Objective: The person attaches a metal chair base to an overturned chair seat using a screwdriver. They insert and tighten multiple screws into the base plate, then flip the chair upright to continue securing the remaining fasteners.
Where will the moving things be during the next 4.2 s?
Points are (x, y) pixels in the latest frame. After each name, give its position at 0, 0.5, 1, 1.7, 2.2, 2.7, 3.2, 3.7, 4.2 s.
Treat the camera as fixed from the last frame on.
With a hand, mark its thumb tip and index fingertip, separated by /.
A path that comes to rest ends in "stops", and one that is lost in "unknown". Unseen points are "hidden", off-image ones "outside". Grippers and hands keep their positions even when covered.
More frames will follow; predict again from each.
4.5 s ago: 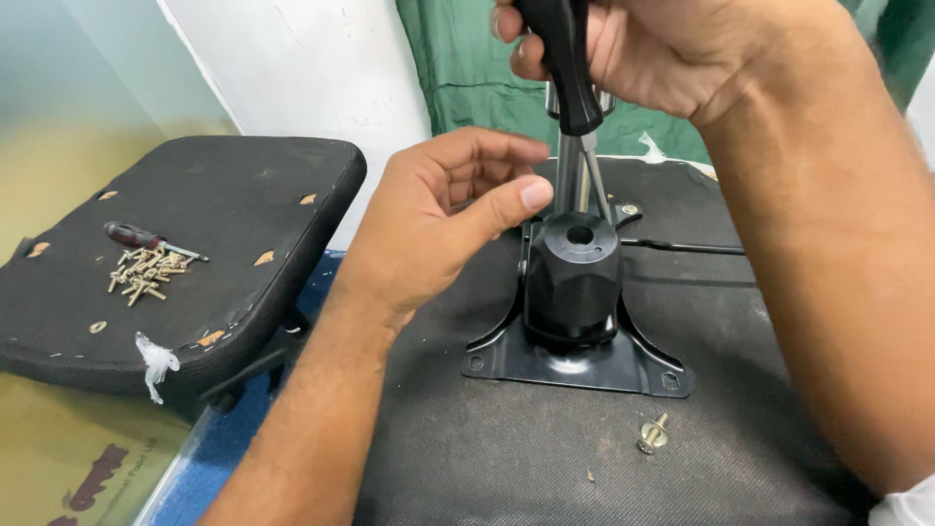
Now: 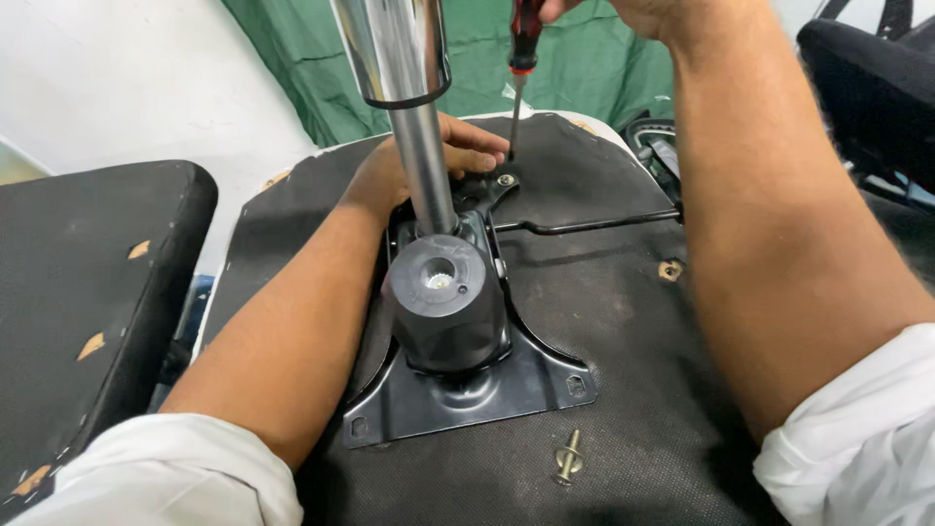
metal screw: (505, 180) (530, 180) (525, 186) (520, 184) stops
left hand: (496, 167)/(502, 148) (520, 177)/(527, 165) (515, 182)/(524, 170) (510, 180)/(519, 170) (506, 178)/(513, 168) (507, 179)/(517, 168) stops

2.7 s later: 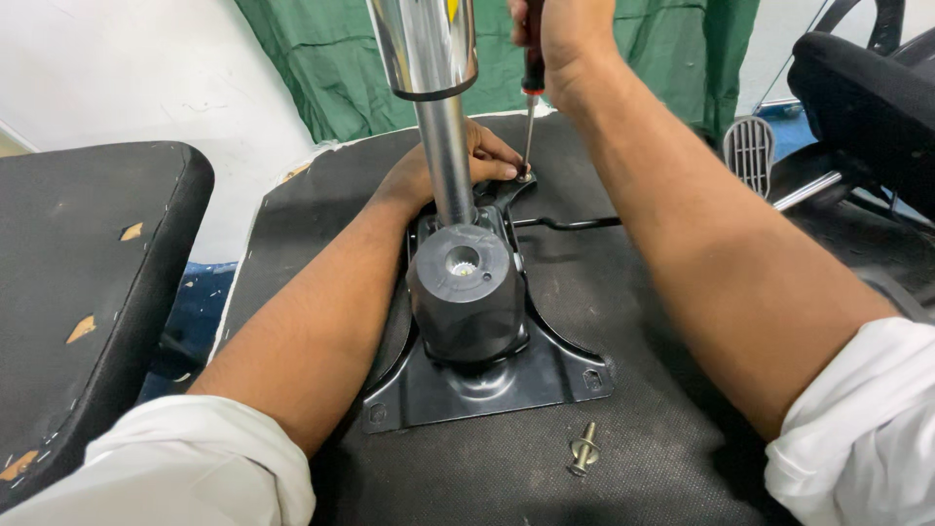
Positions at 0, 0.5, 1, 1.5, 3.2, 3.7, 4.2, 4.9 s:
red and black screwdriver: (533, 80) (531, 80) (525, 81) (524, 80) (491, 82) (372, 79) (153, 45) (19, 252)
left hand: (514, 174)/(523, 163) (515, 179)/(520, 164) (516, 182)/(522, 165) (515, 181)/(519, 164) (518, 160)/(518, 157) (495, 122)/(505, 117) (273, 101)/(280, 109) outside/(1, 326)
right hand: outside outside outside outside outside/(479, 13) unknown

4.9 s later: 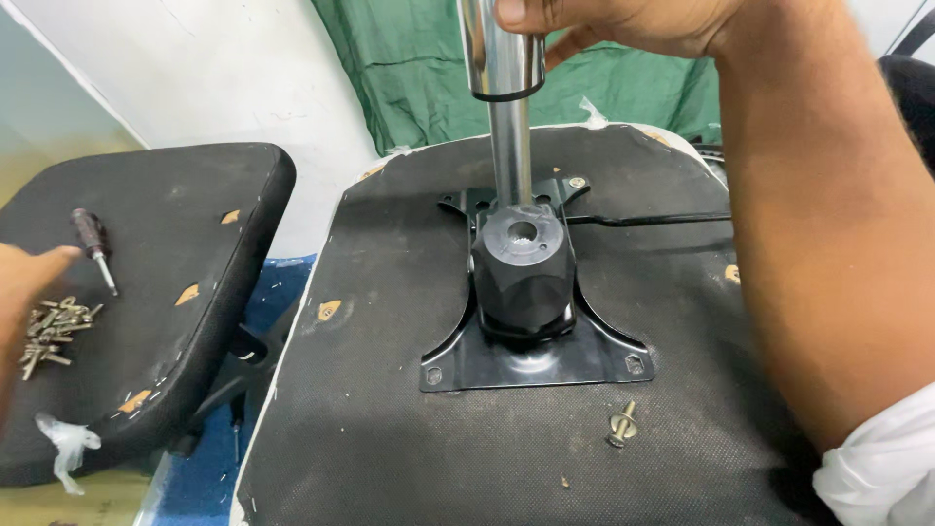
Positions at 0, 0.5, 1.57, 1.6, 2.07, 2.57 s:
left hand: (117, 281)/(125, 283) (100, 291)/(106, 298) (138, 232)/(115, 264) (156, 233)/(125, 267) (170, 241)/(133, 248) (148, 236)/(123, 235)
right hand: (503, 18)/(503, 14) (546, 9)/(520, 27) (518, 10)/(504, 23) (517, 11)/(502, 26) (542, 24)/(514, 56) (542, 31)/(519, 65)

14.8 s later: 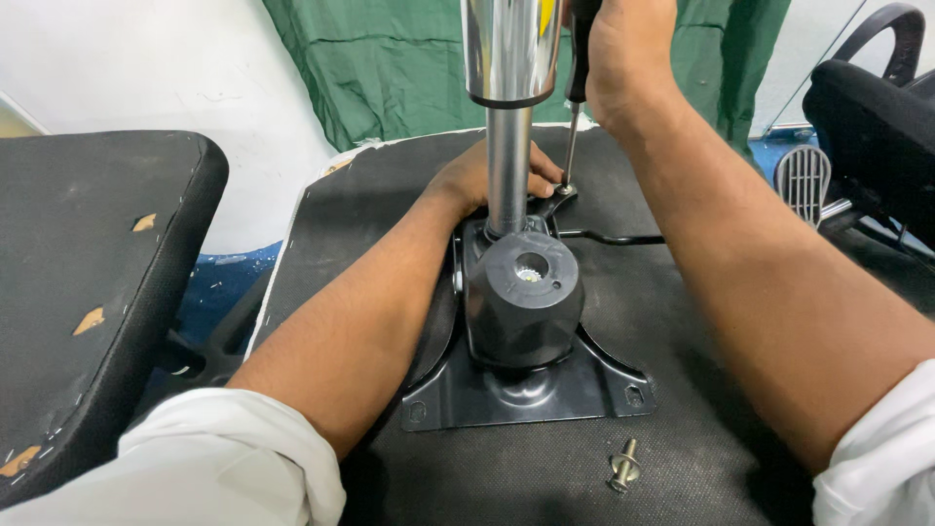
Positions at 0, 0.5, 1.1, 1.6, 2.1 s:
right hand: outside outside outside outside (574, 4)/outside

